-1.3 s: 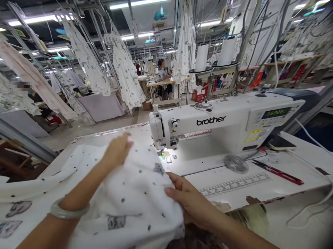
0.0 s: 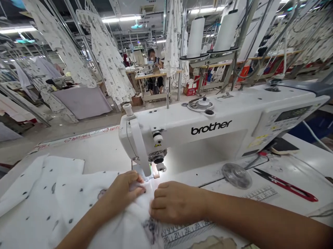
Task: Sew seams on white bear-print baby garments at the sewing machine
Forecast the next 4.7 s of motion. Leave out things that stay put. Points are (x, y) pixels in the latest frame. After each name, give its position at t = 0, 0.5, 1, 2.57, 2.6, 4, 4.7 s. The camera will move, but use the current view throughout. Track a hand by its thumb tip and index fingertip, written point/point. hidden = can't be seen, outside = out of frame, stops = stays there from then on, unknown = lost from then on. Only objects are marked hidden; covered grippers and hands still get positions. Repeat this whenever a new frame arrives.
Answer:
white bear-print baby garment: (73, 204) (77, 203) (78, 205) (85, 198) (85, 198) (83, 203) (86, 204)
left hand: (140, 186)/(141, 185) (143, 180)/(141, 185) (143, 180)/(141, 184) unknown
right hand: (155, 210)/(160, 212) (154, 198)/(152, 197) (153, 200)/(153, 197) (156, 189)/(155, 182) (156, 188)/(155, 181) (160, 206)/(163, 207) (163, 217)/(163, 217)

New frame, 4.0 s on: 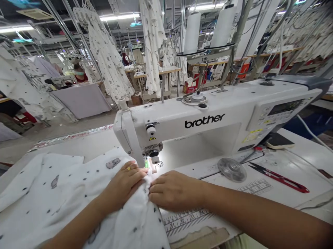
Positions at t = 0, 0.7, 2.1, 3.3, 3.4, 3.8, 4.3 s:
white bear-print baby garment: (81, 195) (83, 196) (89, 192) (85, 196) (84, 199) (76, 212) (57, 231)
left hand: (142, 179)/(148, 180) (131, 172)/(135, 172) (138, 178)/(146, 177) (136, 180)/(150, 170) (137, 180)/(150, 170) (133, 236)/(135, 204) (109, 213)/(126, 187)
right hand: (156, 199)/(159, 200) (159, 209)/(159, 209) (156, 194)/(161, 192) (154, 178)/(153, 170) (154, 176)/(154, 170) outside outside

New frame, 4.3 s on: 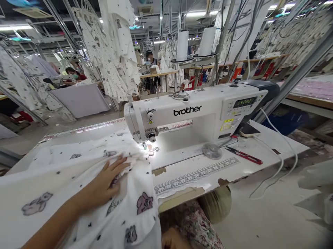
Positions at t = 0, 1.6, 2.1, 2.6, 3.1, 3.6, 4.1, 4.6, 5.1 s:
white bear-print baby garment: (83, 187) (88, 192) (87, 192) (90, 187) (93, 175) (98, 163) (98, 162) (100, 161) (102, 160)
right hand: outside (156, 233)/(154, 236) (161, 230)/(154, 237) (154, 219)/(153, 217) (168, 215)/(170, 215) (165, 203)/(167, 198) (157, 187)/(160, 187) (154, 184)/(157, 183) (155, 181)/(160, 183)

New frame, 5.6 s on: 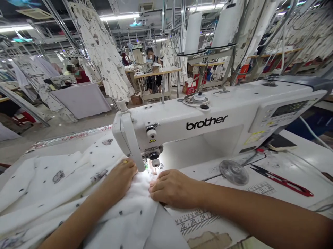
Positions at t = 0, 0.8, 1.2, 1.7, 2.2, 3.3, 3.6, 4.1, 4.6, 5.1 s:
white bear-print baby garment: (81, 192) (77, 194) (79, 194) (77, 197) (76, 200) (82, 195) (75, 196) (78, 193) stops
left hand: (130, 171)/(139, 173) (132, 177)/(144, 172) (138, 171)/(140, 176) (137, 182)/(140, 189) (142, 178)/(137, 191) (144, 192)/(152, 186) (140, 181)/(149, 177) (129, 185)/(139, 175) (138, 171)/(138, 177) (135, 181)/(146, 178)

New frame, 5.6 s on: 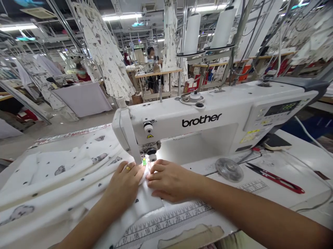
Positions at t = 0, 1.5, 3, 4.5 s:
white bear-print baby garment: (75, 185) (76, 183) (77, 182) (63, 182)
left hand: (133, 177)/(144, 171) (140, 181)/(146, 184) (142, 180)/(147, 178) (132, 178)/(146, 165)
right hand: (154, 195)/(154, 190) (154, 209)/(152, 201) (154, 188)/(150, 183) (150, 177)/(150, 168)

